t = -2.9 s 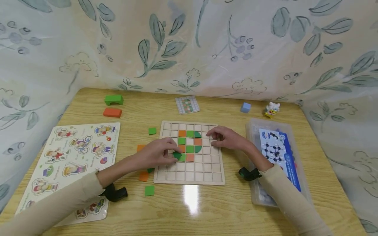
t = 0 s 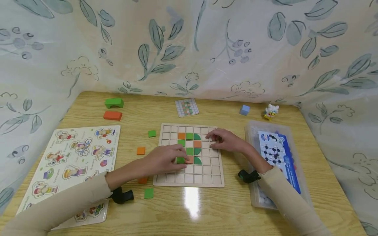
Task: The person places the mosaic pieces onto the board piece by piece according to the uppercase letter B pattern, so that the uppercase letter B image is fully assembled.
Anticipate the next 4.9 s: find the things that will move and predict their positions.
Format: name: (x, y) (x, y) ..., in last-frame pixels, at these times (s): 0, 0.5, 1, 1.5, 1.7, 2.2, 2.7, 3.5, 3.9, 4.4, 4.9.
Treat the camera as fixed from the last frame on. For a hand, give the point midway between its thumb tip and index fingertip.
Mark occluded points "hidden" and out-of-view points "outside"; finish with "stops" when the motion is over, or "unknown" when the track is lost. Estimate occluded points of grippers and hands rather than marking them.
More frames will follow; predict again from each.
orange square tile: (141, 151) (141, 151) (141, 151) (141, 151) (141, 151) (141, 150) (140, 150) (151, 157) (172, 167) (178, 168) (180, 168)
left hand: (188, 165) (146, 153) (136, 150) (140, 150) (140, 151) (142, 153) (142, 152) (153, 160) (175, 170) (181, 171) (183, 171)

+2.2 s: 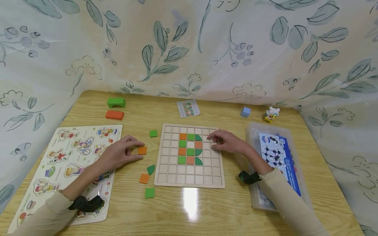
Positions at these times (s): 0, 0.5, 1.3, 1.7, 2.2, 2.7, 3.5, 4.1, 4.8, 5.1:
orange square tile: (142, 150) (142, 150) (153, 157) (174, 167) (179, 168) stops
left hand: (144, 152) (144, 152) (155, 160) (177, 170) (183, 171) (184, 171) (185, 172) (182, 167) (161, 146) (155, 138)

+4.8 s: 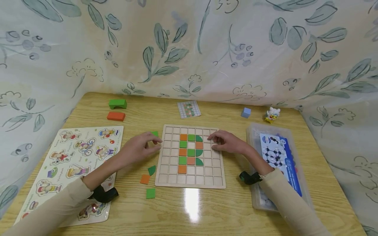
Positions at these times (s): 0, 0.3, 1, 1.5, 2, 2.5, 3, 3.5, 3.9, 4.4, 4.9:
green square tile: (155, 134) (155, 134) (154, 135) (155, 135) (155, 135) (165, 139) (196, 167) (199, 170) stops
left hand: (161, 146) (155, 139) (157, 137) (157, 137) (157, 137) (168, 142) (199, 169) (202, 174) stops

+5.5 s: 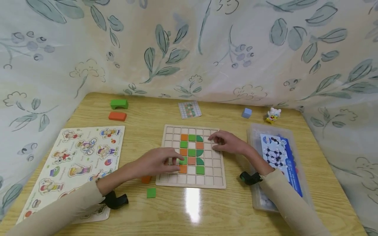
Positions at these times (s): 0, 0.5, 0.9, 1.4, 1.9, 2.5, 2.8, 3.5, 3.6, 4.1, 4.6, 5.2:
green square tile: (151, 193) (151, 193) (151, 193) (151, 193) (151, 193) (151, 194) (151, 194) (176, 177) (180, 177) stops
left hand: (183, 167) (149, 168) (151, 179) (153, 185) (154, 189) (152, 197) (153, 199) (177, 181) (180, 181) (183, 181) (179, 180) (150, 174)

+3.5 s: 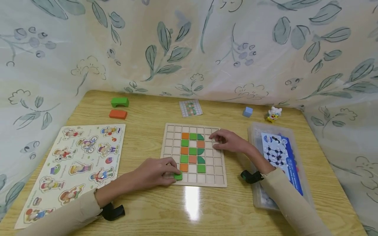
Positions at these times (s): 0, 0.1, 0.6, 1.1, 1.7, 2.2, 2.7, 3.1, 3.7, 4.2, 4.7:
orange square tile: (148, 177) (148, 177) (148, 177) (148, 177) (148, 177) (147, 178) (147, 176) (177, 172) (192, 175) (193, 177) (192, 178)
left hand: (178, 180) (181, 180) (184, 179) (181, 179) (152, 172) (149, 182) (150, 178) (178, 176) (194, 179) (194, 182) (182, 172)

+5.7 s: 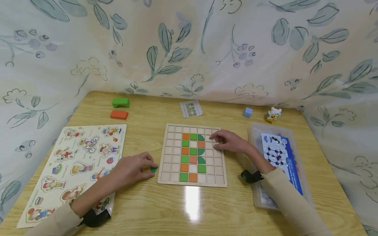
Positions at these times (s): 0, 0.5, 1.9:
dark green quarter-circle tile: (154, 170) (159, 164) (204, 176)
left hand: (157, 173) (162, 169) (203, 181)

